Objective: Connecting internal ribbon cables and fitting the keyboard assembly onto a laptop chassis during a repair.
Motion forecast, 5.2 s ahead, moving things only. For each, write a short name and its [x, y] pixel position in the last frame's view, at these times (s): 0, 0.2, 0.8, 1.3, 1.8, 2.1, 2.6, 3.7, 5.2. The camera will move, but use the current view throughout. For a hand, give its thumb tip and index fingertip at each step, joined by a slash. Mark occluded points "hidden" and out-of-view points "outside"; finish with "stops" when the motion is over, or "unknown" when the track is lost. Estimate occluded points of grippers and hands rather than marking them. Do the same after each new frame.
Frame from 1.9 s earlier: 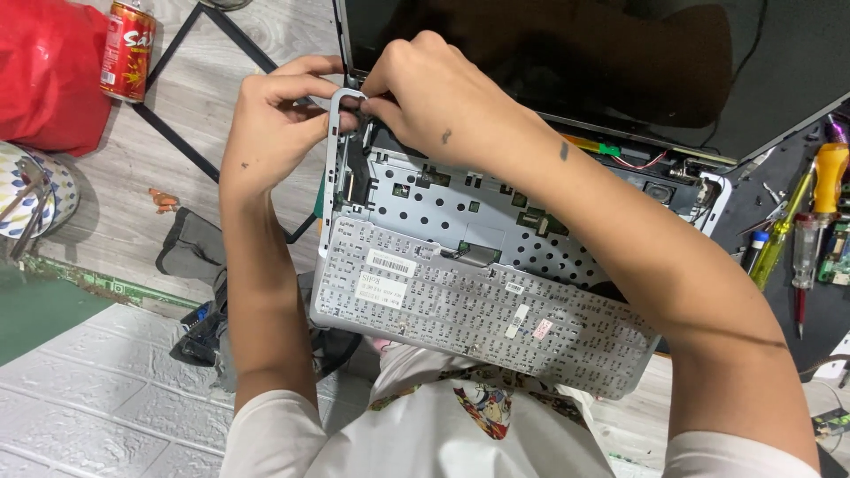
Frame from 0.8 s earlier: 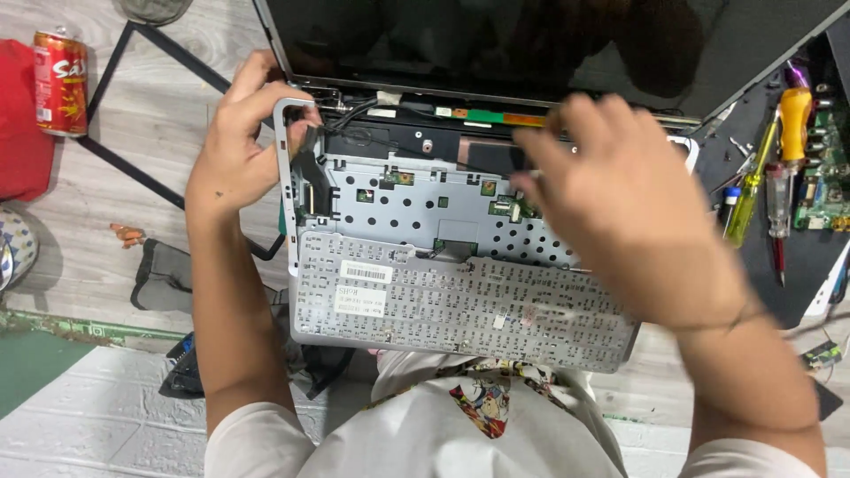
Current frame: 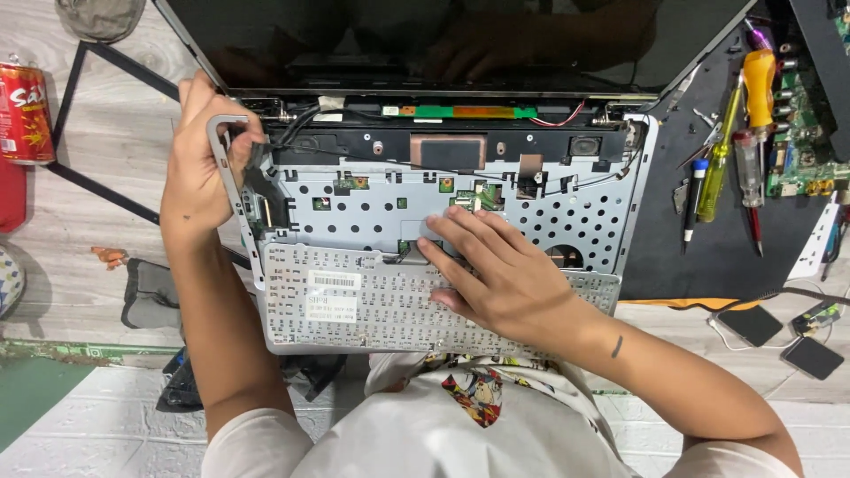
thick black display cable: [297, 121] [297, 121] [297, 121] [297, 121] [297, 121] [297, 121] [297, 121] [286, 144] [290, 138]
thin black antenna wire: [564, 185] [564, 185] [564, 185] [564, 185] [571, 187] [572, 189] [541, 195] hidden hidden
left hand: [262, 136]/[262, 139] [261, 136]/[260, 143] [254, 135]/[257, 139] [266, 148]/[255, 125] [260, 134]/[253, 123] [256, 137]/[247, 128] [264, 130]/[262, 121] [275, 155]/[263, 135] [280, 146]/[274, 120]
right hand: [431, 289]/[423, 238] [437, 286]/[429, 237] [499, 288]/[488, 247] [504, 283]/[499, 243] [587, 205]/[588, 178] [586, 213]/[588, 181] [553, 225]/[549, 198] [306, 145]/[309, 130] [312, 161]/[306, 125]

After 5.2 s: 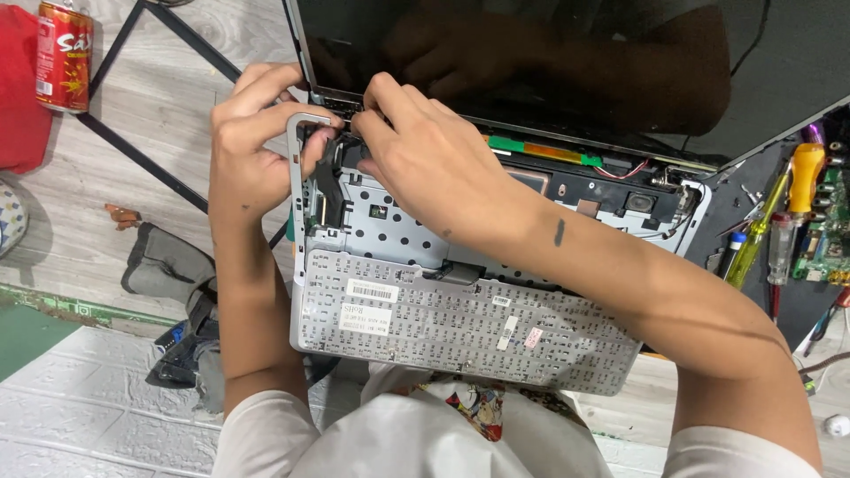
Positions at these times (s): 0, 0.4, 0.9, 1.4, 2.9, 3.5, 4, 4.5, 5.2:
left hand: [336, 140]/[337, 114] [337, 142]/[339, 119] [337, 137]/[332, 117] [332, 132]/[328, 113] [338, 163]/[323, 133] [332, 165]/[323, 128] [330, 160]/[321, 127] [288, 137]/[310, 107] [325, 148]/[324, 127]
right hand: [366, 161]/[369, 126] [367, 161]/[367, 125] [368, 166]/[368, 132] [369, 163]/[363, 127] [373, 153]/[362, 128] [373, 151]/[363, 129] [378, 158]/[361, 129] [398, 153]/[373, 120] [385, 130]/[383, 122]

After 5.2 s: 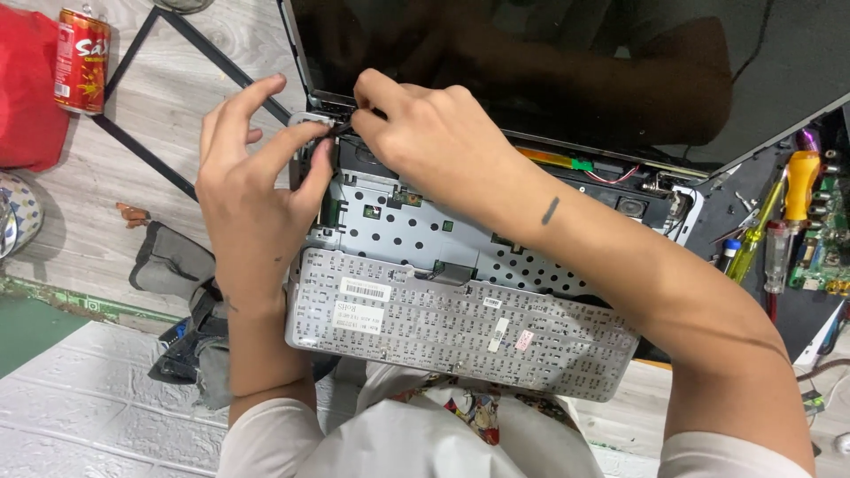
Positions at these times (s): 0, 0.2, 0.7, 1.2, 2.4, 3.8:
thick black display cable: [343, 129] [338, 128] [337, 126] [345, 126] [369, 126] [371, 133]
left hand: [327, 147]/[326, 126] [323, 144]/[320, 123] [320, 143]/[313, 131] [323, 135]/[316, 103] [326, 137]/[318, 95] [346, 156]/[340, 141]
right hand: [385, 130]/[384, 123] [383, 123]/[383, 120] [374, 113]/[379, 115] [376, 112]/[381, 112] [425, 130]/[423, 123] [432, 145]/[418, 138]

